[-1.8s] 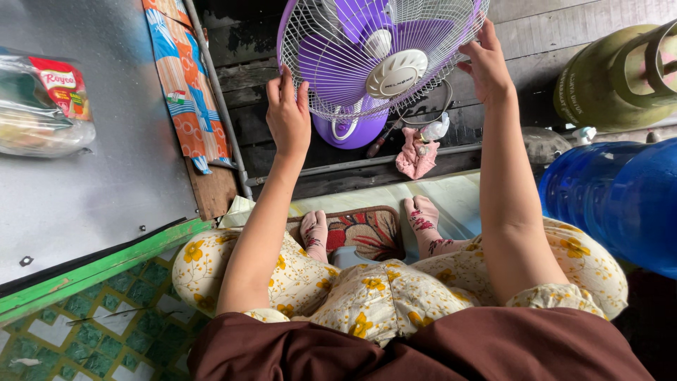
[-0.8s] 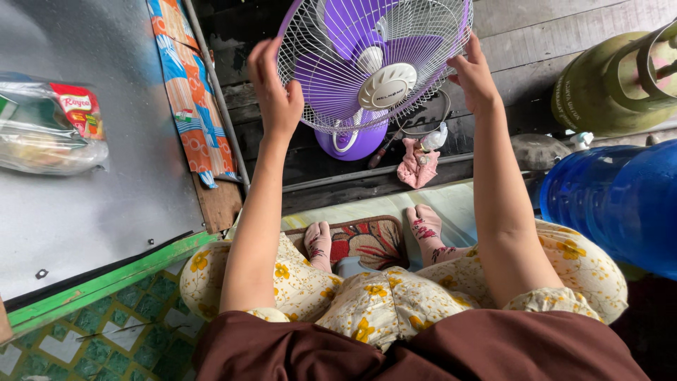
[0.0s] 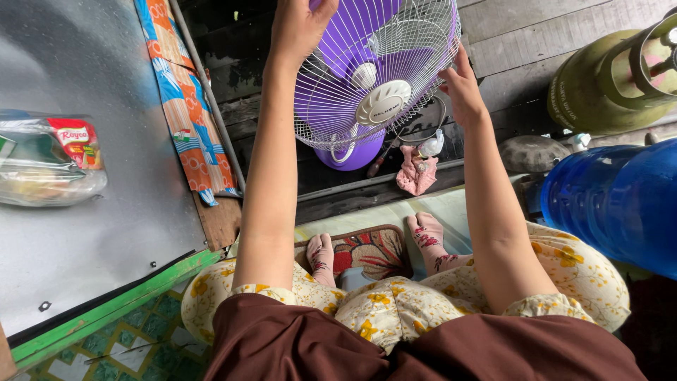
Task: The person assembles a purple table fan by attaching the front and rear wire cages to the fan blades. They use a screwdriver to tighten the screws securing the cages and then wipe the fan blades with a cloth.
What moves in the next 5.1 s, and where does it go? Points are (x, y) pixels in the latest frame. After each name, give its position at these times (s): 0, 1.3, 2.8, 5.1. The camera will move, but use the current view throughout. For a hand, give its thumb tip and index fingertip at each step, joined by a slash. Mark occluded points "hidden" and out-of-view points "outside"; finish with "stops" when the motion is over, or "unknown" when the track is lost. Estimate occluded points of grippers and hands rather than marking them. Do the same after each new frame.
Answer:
right hand: (441, 69)/(452, 36) (348, 13)/outside (350, 13)/outside unknown

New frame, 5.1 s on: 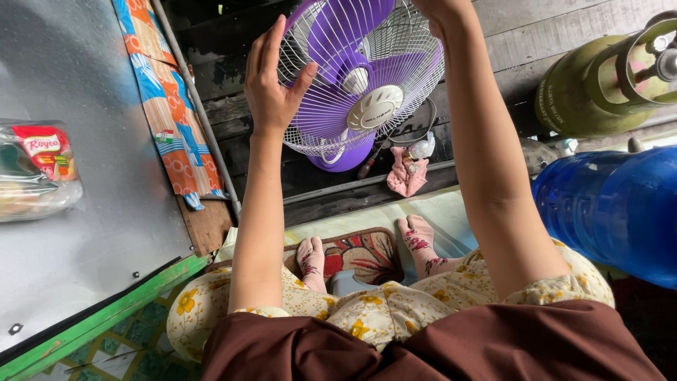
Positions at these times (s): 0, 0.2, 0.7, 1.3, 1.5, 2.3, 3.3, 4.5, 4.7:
purple table fan with wire cage: (358, 78) (357, 77) (359, 74) (357, 66) (358, 64) (352, 68) (362, 74) (363, 68) (365, 67)
left hand: (317, 66)/(282, 22) (317, 66)/(282, 22) (312, 64)/(278, 21) (304, 62)/(271, 16) (302, 63)/(271, 17) outside outside outside outside

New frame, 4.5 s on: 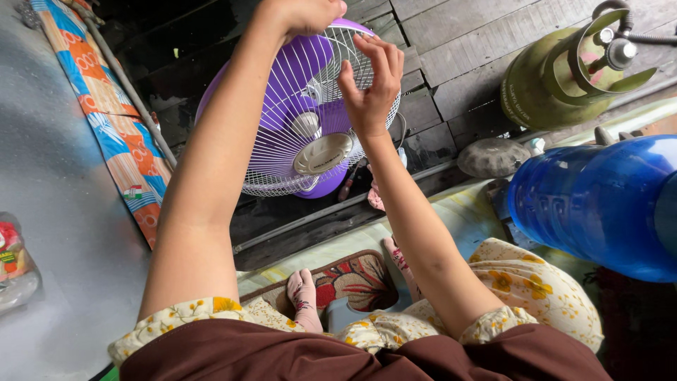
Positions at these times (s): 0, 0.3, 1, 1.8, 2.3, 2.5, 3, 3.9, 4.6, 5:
purple table fan with wire cage: (305, 114) (306, 113) (303, 110) (312, 114) (311, 113) (307, 118) (292, 119) (293, 118) (286, 118) (283, 119)
left hand: (342, 5)/(332, 26) (346, 8)/(336, 29) (350, 19)/(336, 9) (373, 37)/(375, 34) (384, 42)/(375, 35) (379, 51)/(381, 49) (377, 102)/(390, 76) (368, 130)/(384, 111) (363, 66)/(360, 49) (363, 69)/(360, 54)
right hand: (347, 63)/(356, 39) (353, 58)/(360, 39) (388, 48)/(380, 39) (393, 80)/(387, 69) (396, 87)/(398, 80) (397, 84)/(393, 77) (393, 74)/(374, 73) (393, 80)/(389, 83) (389, 85)/(386, 88) (386, 88)/(385, 88)

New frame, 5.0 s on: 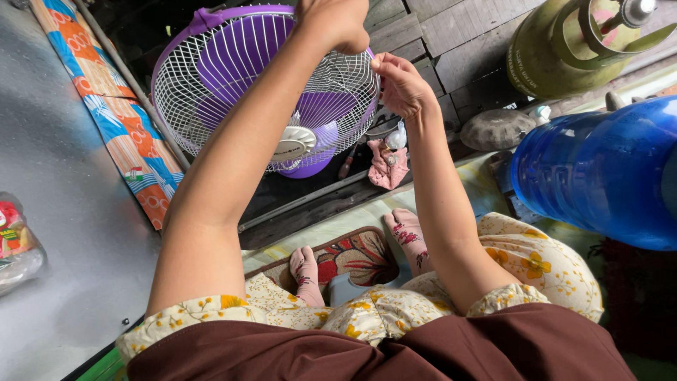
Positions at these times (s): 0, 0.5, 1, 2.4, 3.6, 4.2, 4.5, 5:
purple table fan with wire cage: (269, 97) (270, 95) (272, 94) (258, 106) (257, 112) (256, 113) (258, 119) (268, 111)
left hand: (349, 41)/(346, 24) (355, 22)/(356, 18) (360, 30)/(360, 24) (330, 51)/(331, 42) (343, 116)/(341, 103) (345, 114)/(335, 96) (339, 102)/(348, 91) (212, 167)/(195, 167)
right hand: (374, 61)/(374, 61) (375, 67)/(381, 56) (375, 67)/(374, 51) (356, 69)/(354, 68) (351, 85)/(365, 80) (366, 107)/(362, 92) (362, 129)/(361, 111) (353, 139)/(352, 124)

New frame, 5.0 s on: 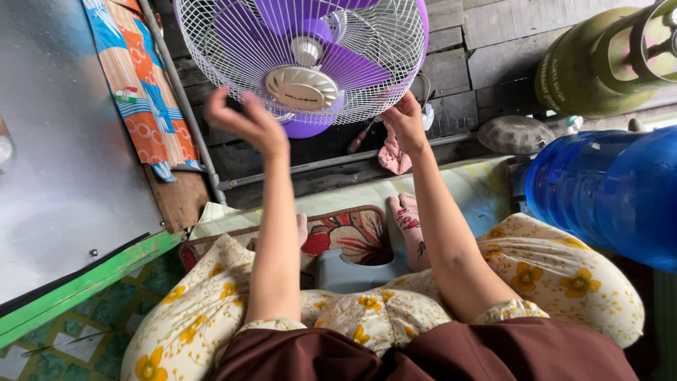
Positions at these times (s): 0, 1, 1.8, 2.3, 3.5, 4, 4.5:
purple table fan with wire cage: (305, 53) (308, 57) (326, 62) (329, 64) (328, 63) (328, 49) (327, 42)
left hand: (243, 90)/(224, 87) (182, 56)/(181, 27) (206, 85)/(209, 64) (237, 89)/(210, 63) (212, 45)/(212, 21) outside/(227, 9) outside
right hand: (385, 103)/(388, 88) (409, 90)/(410, 70) (425, 76)/(429, 43) (414, 85)/(428, 49) (446, 29)/(442, 6) outside outside

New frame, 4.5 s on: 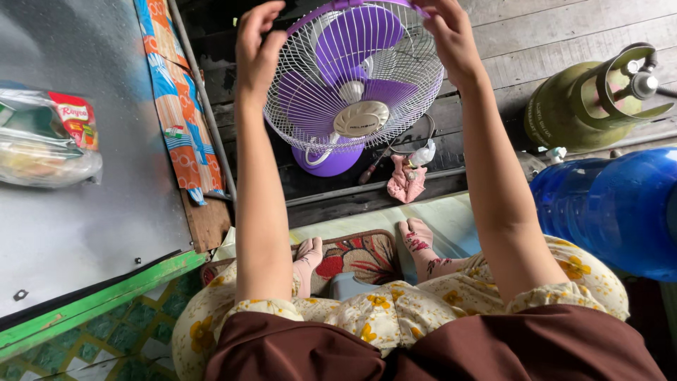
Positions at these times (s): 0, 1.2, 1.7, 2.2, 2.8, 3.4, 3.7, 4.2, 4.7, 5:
purple table fan with wire cage: (351, 85) (345, 90) (346, 87) (345, 90) (346, 96) (344, 97) (348, 102) (351, 102) (312, 136) (315, 146)
left hand: (286, 32)/(279, 7) (274, 44)/(274, 39) (262, 55)/(264, 49) (262, 59)/(261, 57) (257, 86)/(256, 83) (263, 131)/(260, 120) (289, 151)/(281, 142) (302, 162)/(298, 152) (355, 190)/(355, 190) (346, 186)/(350, 187)
right hand: (421, 18)/(413, 3) (428, 43)/(425, 36) (435, 45)/(430, 37) (436, 50)/(433, 46) (437, 73)/(435, 66) (429, 107)/(426, 93) (405, 129)/(408, 117) (415, 135)/(413, 125) (362, 182)/(362, 174) (367, 182)/(370, 169)

